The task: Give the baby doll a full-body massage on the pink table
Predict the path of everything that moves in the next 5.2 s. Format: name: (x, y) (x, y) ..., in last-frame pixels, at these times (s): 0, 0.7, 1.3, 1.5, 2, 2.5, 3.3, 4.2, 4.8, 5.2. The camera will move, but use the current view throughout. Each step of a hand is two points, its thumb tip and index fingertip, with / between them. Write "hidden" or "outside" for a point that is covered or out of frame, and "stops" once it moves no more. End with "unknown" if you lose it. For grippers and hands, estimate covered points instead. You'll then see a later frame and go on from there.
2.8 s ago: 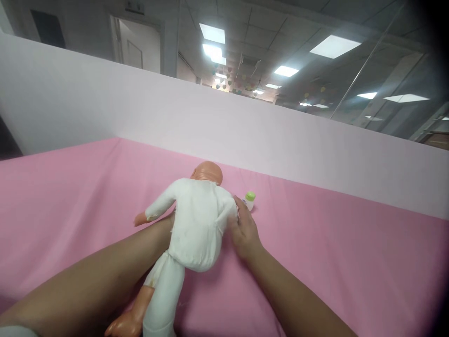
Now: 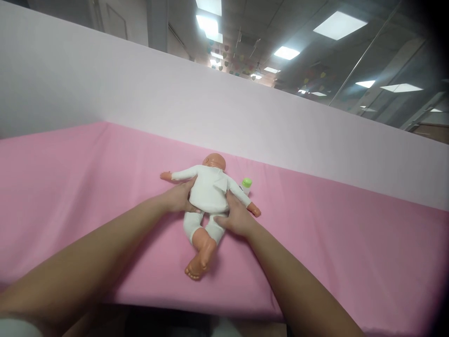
left hand: (202, 212)/(203, 176) (201, 209)/(200, 178) (210, 197)/(202, 179) (199, 186)/(190, 174) (203, 219)/(211, 211) (213, 212)/(206, 211) (206, 207)/(208, 208) (210, 212)/(212, 209) (210, 213)/(212, 210) (209, 207)/(210, 207)
right hand: (216, 217)/(222, 186) (219, 212)/(223, 187) (217, 217)/(217, 188) (216, 216)/(216, 192) (218, 213)/(215, 214) (218, 212)/(214, 208) (216, 211)/(211, 207) (215, 213)/(212, 209) (215, 214)/(212, 210) (217, 211)/(214, 204)

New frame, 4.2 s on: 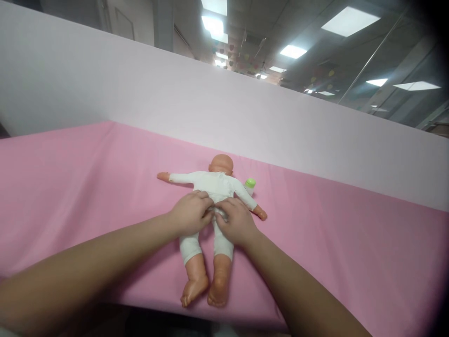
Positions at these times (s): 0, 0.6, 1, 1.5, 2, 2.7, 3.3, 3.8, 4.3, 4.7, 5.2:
baby doll with white cloth body: (213, 195) (213, 196) (214, 198) (215, 202) (214, 208) (214, 208) (214, 206) (212, 207) stops
left hand: (212, 211)/(214, 209) (212, 212)/(215, 210) (211, 207)/(212, 207) (212, 206)/(212, 208) (212, 210)/(211, 213) (210, 213)/(219, 200) (212, 212)/(220, 195) (209, 213)/(219, 195) (214, 191)/(214, 193) (212, 192)/(218, 186) (213, 194)/(220, 185)
right hand: (218, 213)/(215, 208) (217, 214)/(214, 209) (219, 211)/(217, 204) (222, 211)/(217, 206) (220, 213)/(215, 213) (220, 213)/(217, 198) (218, 214)/(216, 196) (219, 212)/(218, 194) (221, 193)/(219, 188) (221, 195)/(219, 186) (221, 195)/(221, 184)

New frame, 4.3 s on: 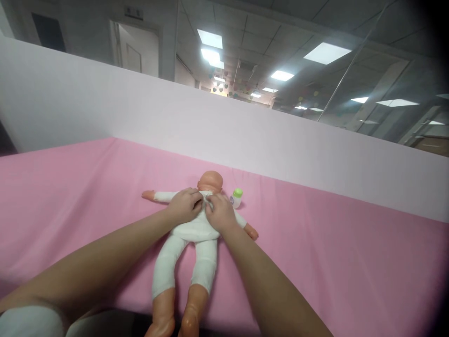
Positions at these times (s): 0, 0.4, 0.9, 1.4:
left hand: (201, 200)/(202, 203) (200, 201)/(206, 196) stops

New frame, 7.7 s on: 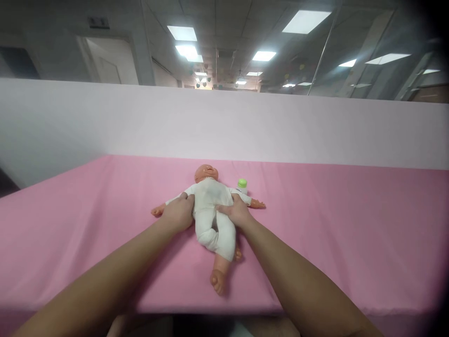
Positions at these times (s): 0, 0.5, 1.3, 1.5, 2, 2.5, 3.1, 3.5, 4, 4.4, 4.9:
baby doll with white cloth body: (210, 199) (212, 200) (209, 202) (207, 201) (201, 209) (207, 217) (206, 218) (207, 220) (208, 216) (207, 214) (205, 215)
left hand: (197, 213)/(198, 199) (201, 221)/(212, 203) (196, 232)/(213, 214) (192, 217)/(206, 209) (189, 205)/(187, 214) (205, 163)/(209, 170) (207, 175)/(202, 170) (204, 174)/(204, 171) (201, 172)/(203, 171) (208, 174)/(204, 170) (204, 173)/(204, 169)
right hand: (217, 207)/(226, 195) (219, 207)/(224, 198) (218, 209)/(221, 196) (217, 210)/(222, 195) (215, 207)/(213, 211) (214, 171)/(214, 169) (210, 176)/(214, 172) (214, 175)/(215, 172) (213, 176)/(215, 171) (210, 173)/(215, 170) (215, 172)/(215, 169)

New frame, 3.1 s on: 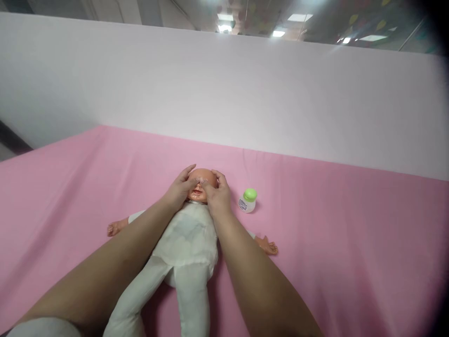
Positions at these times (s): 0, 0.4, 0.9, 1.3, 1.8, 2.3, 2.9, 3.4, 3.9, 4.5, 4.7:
baby doll with white cloth body: (188, 239) (191, 236) (193, 232) (193, 229) (190, 227) (192, 230) (193, 228) (192, 231) stops
left hand: (199, 177)/(196, 165) (196, 173)/(198, 166) (191, 170)/(197, 167) (201, 174)/(198, 165) (196, 172)/(198, 165) (200, 177)/(197, 167) (196, 175)/(197, 169) (199, 179)/(197, 170) (195, 176)/(197, 170) (198, 178)/(197, 169) (201, 178)/(200, 170)
right hand: (203, 179)/(211, 170) (208, 177)/(213, 171) (207, 179)/(213, 169) (202, 175)/(213, 168) (211, 172)/(213, 167) (202, 177)/(212, 170) (211, 176)/(214, 170) (202, 178)/(213, 171) (211, 175)/(214, 171) (202, 181)/(212, 168) (200, 178)/(211, 169)

